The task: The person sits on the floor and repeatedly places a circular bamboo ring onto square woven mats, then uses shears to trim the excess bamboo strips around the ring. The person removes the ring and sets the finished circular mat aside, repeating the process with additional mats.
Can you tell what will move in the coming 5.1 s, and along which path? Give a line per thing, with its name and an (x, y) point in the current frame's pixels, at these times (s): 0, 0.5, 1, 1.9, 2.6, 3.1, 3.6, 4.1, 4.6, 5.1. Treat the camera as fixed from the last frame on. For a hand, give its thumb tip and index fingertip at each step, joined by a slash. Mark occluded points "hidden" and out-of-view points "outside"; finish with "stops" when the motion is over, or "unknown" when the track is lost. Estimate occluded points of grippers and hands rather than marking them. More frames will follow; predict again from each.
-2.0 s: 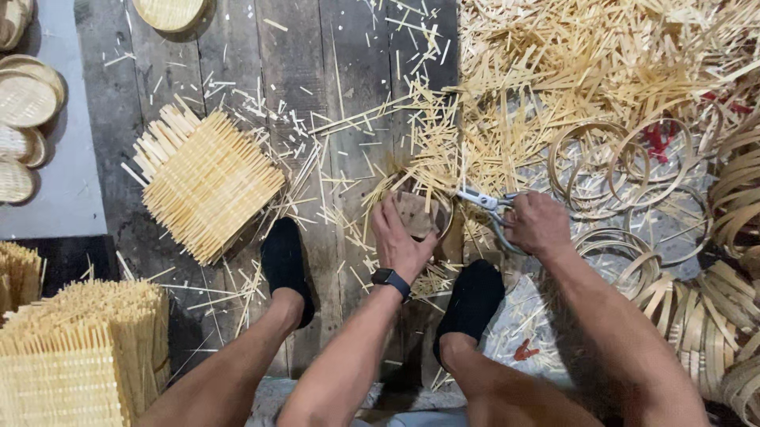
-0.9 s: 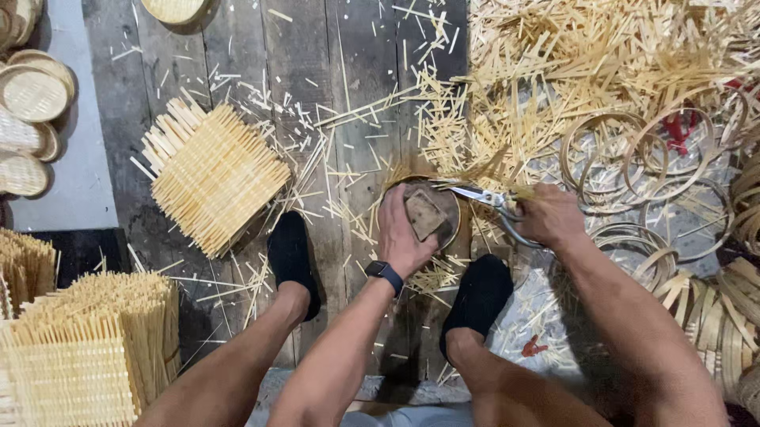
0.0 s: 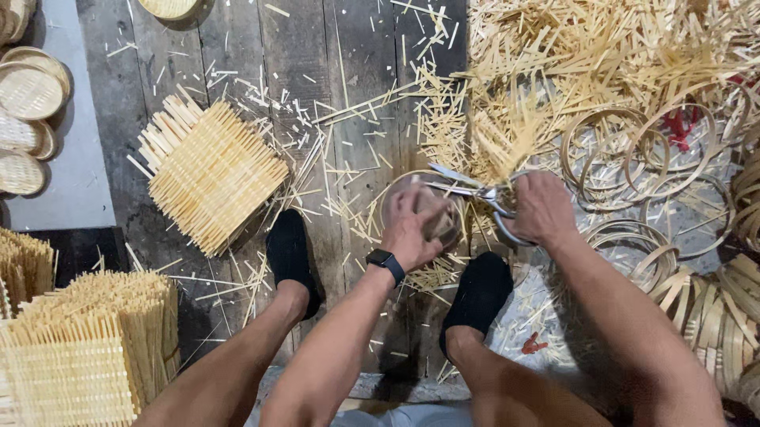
metal shears: (487, 195) (541, 171) (507, 186) stops
round wooden mold with block handle: (425, 212) (428, 214) (439, 224) (432, 226) (427, 200) (432, 228) (423, 227) (437, 250) (498, 235) (432, 226)
round woven bamboo tray: (423, 211) (427, 214) (439, 219) (433, 225) (428, 200) (428, 209) (427, 200) (404, 212) (384, 225) hidden
left hand: (435, 242)/(448, 200) (422, 184)/(407, 161) (443, 188)/(444, 178) (399, 221)/(396, 216) (415, 231)/(417, 230) (411, 210)/(409, 195) (405, 185)/(409, 181) (369, 180)/(372, 207) (348, 229)/(350, 232) (411, 213)/(419, 219)
right hand: (500, 211)/(527, 192) (526, 204)/(569, 187) (469, 217)/(474, 206) (465, 222)/(473, 228) (458, 227)/(459, 228) (432, 227)/(448, 215) (429, 226)/(446, 215) (460, 239)/(461, 222) (534, 236)/(515, 213) (473, 228)/(450, 209)

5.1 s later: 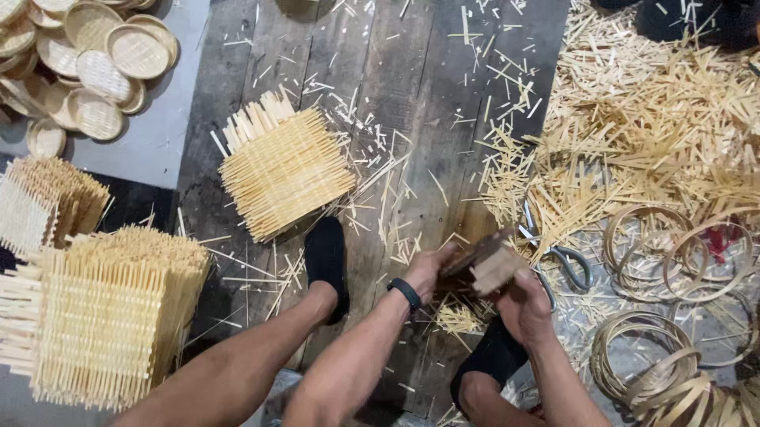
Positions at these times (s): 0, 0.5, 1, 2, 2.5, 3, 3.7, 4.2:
round wooden mold with block handle: (489, 262) (448, 249) (454, 266) hidden hidden hidden hidden hidden
woven bamboo mat: (287, 173) (289, 166) (416, 200) (437, 245) (471, 255) stops
thin bamboo ring: hidden hidden (706, 258) (742, 253) (653, 385) (559, 421) (498, 342) (459, 268)
left hand: (452, 249)/(455, 257) (312, 197)/(302, 172) (412, 250)/(423, 238) (397, 231)/(375, 214) (545, 249)/(548, 258) (442, 212)/(446, 246) (448, 208)/(441, 232) (422, 231)/(421, 221)
right hand: (522, 274)/(498, 253) (477, 267)/(472, 260) (523, 252)/(501, 249) (669, 273)/(689, 272) (638, 301)/(619, 290) (659, 304)/(612, 332) (602, 246)/(576, 272) (509, 251)/(517, 237)

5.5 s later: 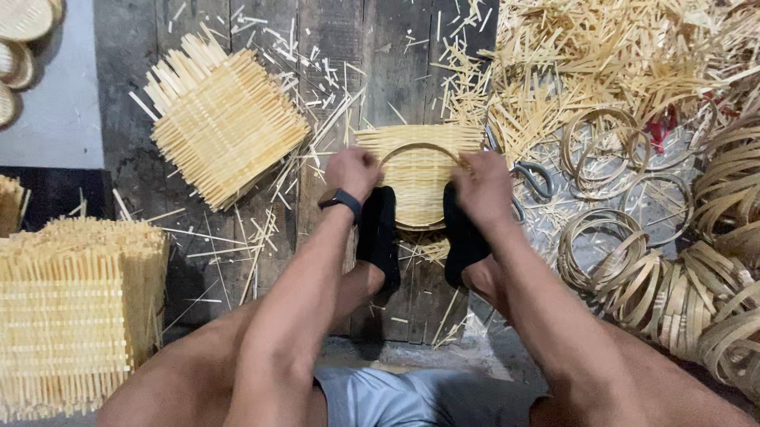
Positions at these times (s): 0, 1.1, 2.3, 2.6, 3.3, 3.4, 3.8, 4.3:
metal shears: (511, 170) (511, 170) (536, 170) (582, 115) (486, 196) (489, 193) (496, 182) (493, 171)
round wooden mold with block handle: hidden hidden (412, 152) (425, 157) (436, 167) (438, 168) stops
woven bamboo mat: (419, 176) (417, 173) (431, 149) (445, 151) (452, 162) stops
thin bamboo ring: (419, 186) (414, 182) hidden hidden hidden hidden hidden (436, 175)
bunch of bamboo offcuts: (532, 113) (532, 113) (523, 110) (627, 37) stops
left hand: (376, 167)/(372, 167) (414, 127)/(407, 123) (429, 179)/(387, 130) (434, 185)/(403, 129) (449, 191)/(422, 142) (449, 193)/(422, 142) (445, 201)/(436, 144) (448, 197)/(418, 146)
right hand: (454, 169)/(464, 153) (434, 133)/(431, 132) (546, 179)/(544, 177) (574, 130)/(584, 140) (486, 214)/(503, 213) (489, 214)/(505, 215) (496, 197)/(514, 194) (505, 179)/(519, 171)

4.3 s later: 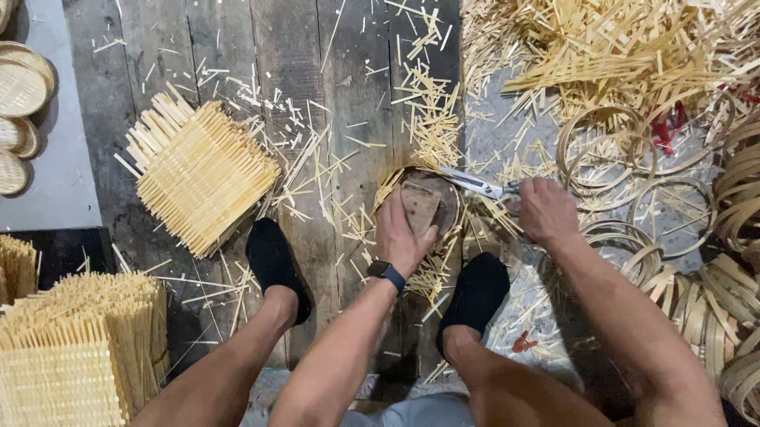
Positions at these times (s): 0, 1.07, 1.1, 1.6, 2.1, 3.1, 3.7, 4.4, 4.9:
metal shears: (492, 191) (489, 190) (488, 190) (477, 187) (470, 184) (532, 163) stops
round wooden mold with block handle: (423, 205) (422, 209) (422, 208) (425, 213) (422, 212) (425, 220) (429, 228) (426, 225) (419, 211)
thin bamboo ring: (420, 206) (419, 209) (419, 208) (421, 213) (419, 210) (427, 217) (431, 226) (427, 225) (419, 211)
left hand: (436, 228)/(398, 179) (432, 241)/(433, 184) (431, 243)/(434, 185) (438, 239)/(407, 184) (422, 246)/(436, 191) (421, 183)/(414, 172) (414, 174)/(409, 173) (385, 217)/(383, 215) (401, 239)/(397, 233)
right hand: (508, 197)/(524, 187) (507, 198)/(516, 190) (505, 197)/(515, 187) (508, 203)/(518, 188) (507, 199)/(519, 193) (483, 207)/(480, 201) (468, 212)/(472, 215) (471, 226)/(467, 225) (449, 236)/(450, 239)

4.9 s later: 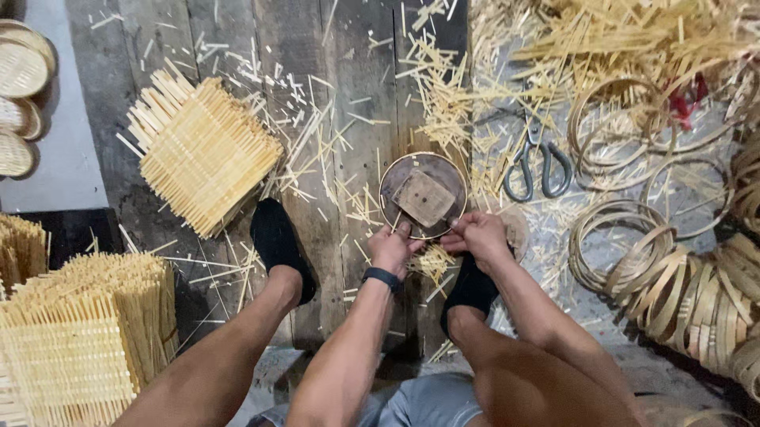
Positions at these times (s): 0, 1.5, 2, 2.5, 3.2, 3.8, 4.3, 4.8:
round wooden mold with block handle: (424, 196) (508, 229) (406, 208) (395, 193) hidden hidden hidden hidden
thin bamboo ring: (424, 196) (313, 37) hidden hidden hidden hidden hidden hidden
woven bamboo mat: (209, 155) (209, 155) (209, 155) (206, 153) (402, 195) (398, 190) (404, 197) (404, 197)
thin bamboo ring: hidden hidden hidden hidden (629, 133) (629, 133) (650, 133) (479, 261)
left hand: (405, 224)/(401, 218) (306, 133)/(309, 130) (373, 191)/(368, 183) (221, 195)/(211, 175) (390, 240)/(374, 217) (353, 199)/(348, 185) (308, 178)/(267, 166) (423, 190)/(425, 224)
right hand: (454, 220)/(454, 224) (532, 230)/(526, 215) (434, 212)/(429, 214) (435, 209)/(431, 208) (436, 194)/(439, 183) (443, 191)/(458, 176) (621, 181)/(625, 178) (589, 234)/(550, 232)

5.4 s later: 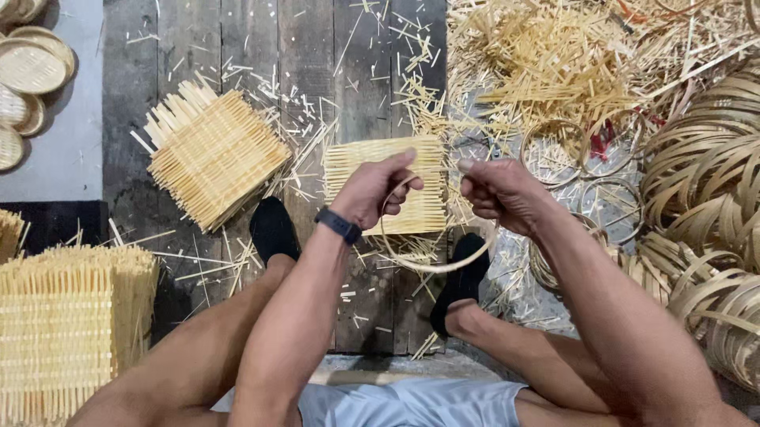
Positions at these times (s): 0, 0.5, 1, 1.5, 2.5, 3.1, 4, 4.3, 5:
thin bamboo ring: (438, 218) (435, 210) (426, 181) (390, 181) (387, 185) (382, 186) (387, 182) (387, 190) hidden
left hand: (413, 154)/(411, 176) (400, 161)/(400, 185) (366, 148)/(377, 167) (346, 172)/(340, 170) (351, 187)/(344, 185) (380, 149)/(379, 142) (384, 145)/(378, 152) (384, 146)/(378, 152) (377, 231)/(379, 205)
right hand: (463, 163)/(474, 189) (471, 155)/(489, 184) (489, 148)/(465, 167) (431, 178)/(433, 179) (426, 179)/(429, 176) (411, 175)/(419, 172) (397, 146)/(400, 149) (406, 146)/(405, 160) (493, 207)/(502, 201)

